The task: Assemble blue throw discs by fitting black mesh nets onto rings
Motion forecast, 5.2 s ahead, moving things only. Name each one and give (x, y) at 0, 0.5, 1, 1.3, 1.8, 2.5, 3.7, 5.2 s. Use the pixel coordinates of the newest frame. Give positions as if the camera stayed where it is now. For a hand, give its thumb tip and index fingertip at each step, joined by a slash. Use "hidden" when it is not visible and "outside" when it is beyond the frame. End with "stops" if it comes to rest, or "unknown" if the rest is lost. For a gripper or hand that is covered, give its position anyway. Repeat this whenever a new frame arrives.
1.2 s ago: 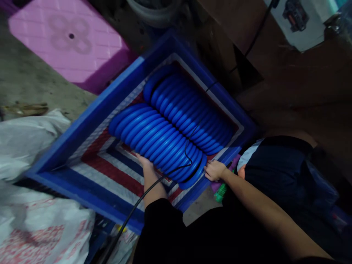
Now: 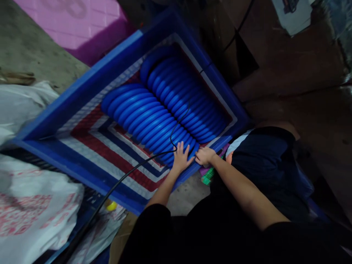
blue throw disc with black mesh: hidden hidden hidden hidden hidden (187, 160) (191, 159) (195, 159)
left hand: (193, 158)/(189, 149) (190, 158)/(194, 153) (172, 151)/(167, 149) (172, 151)/(167, 152) (171, 152)/(166, 153) (194, 156)/(195, 151) (193, 154)/(194, 151) (196, 155)/(190, 157)
right hand: (195, 158)/(198, 156) (196, 158)/(198, 155) (195, 158)/(197, 156) (195, 157)/(198, 156) (196, 157)/(198, 155) (195, 158)/(197, 156) (195, 158)/(196, 156) (200, 152)/(200, 147)

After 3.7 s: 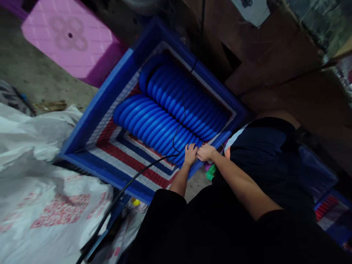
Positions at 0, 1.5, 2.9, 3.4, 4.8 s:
blue throw disc with black mesh: (194, 157) (196, 156) (276, 161) (293, 161) outside
left hand: (197, 151)/(198, 149) (199, 153)/(194, 155) (286, 195)/(280, 169) (280, 184)/(287, 161) outside
right hand: (197, 155)/(199, 153) (202, 149)/(202, 144) (293, 187)/(293, 166) (305, 183)/(321, 161) outside

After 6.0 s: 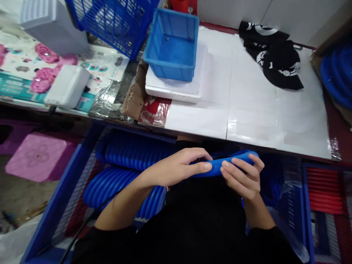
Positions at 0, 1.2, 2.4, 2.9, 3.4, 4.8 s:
blue throw disc with black mesh: (220, 163) (219, 160) (208, 168) (215, 139) (225, 165) (214, 156)
left hand: (214, 165)/(212, 167) (209, 171)/(211, 166) (168, 199)/(164, 153) (155, 140)/(167, 131) (214, 176)/(221, 155) (195, 162)/(194, 140)
right hand: (226, 172)/(217, 173) (218, 171)/(212, 178) unknown

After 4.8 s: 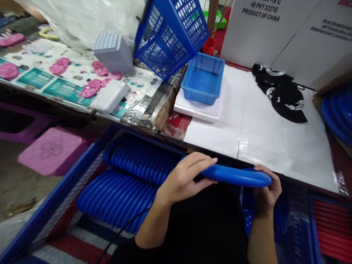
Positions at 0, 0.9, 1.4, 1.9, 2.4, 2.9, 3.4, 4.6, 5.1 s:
blue throw disc with black mesh: (228, 174) (222, 178) (224, 176) (173, 180) (93, 233) (116, 214) (131, 234) (153, 222) (156, 218)
left hand: (214, 178)/(218, 158) (202, 188)/(209, 170) (210, 186)/(216, 173) (170, 229)/(173, 224) (80, 260)/outside unknown
right hand: (261, 183)/(261, 170) (240, 196)/(247, 174) (240, 192)/(244, 174) (217, 184)/(217, 166) (113, 204)/(107, 194) (128, 207)/(120, 201) (140, 226)/(132, 223) (145, 233)/(147, 226) (162, 170)/(165, 171)

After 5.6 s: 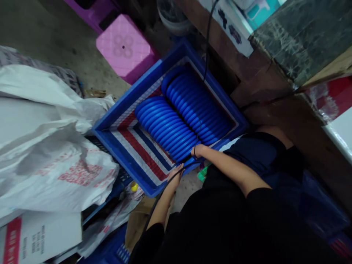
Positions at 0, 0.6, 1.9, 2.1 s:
left hand: (184, 169)/(185, 165) (187, 167)/(186, 164) (191, 165)/(189, 161) (191, 165)/(190, 161)

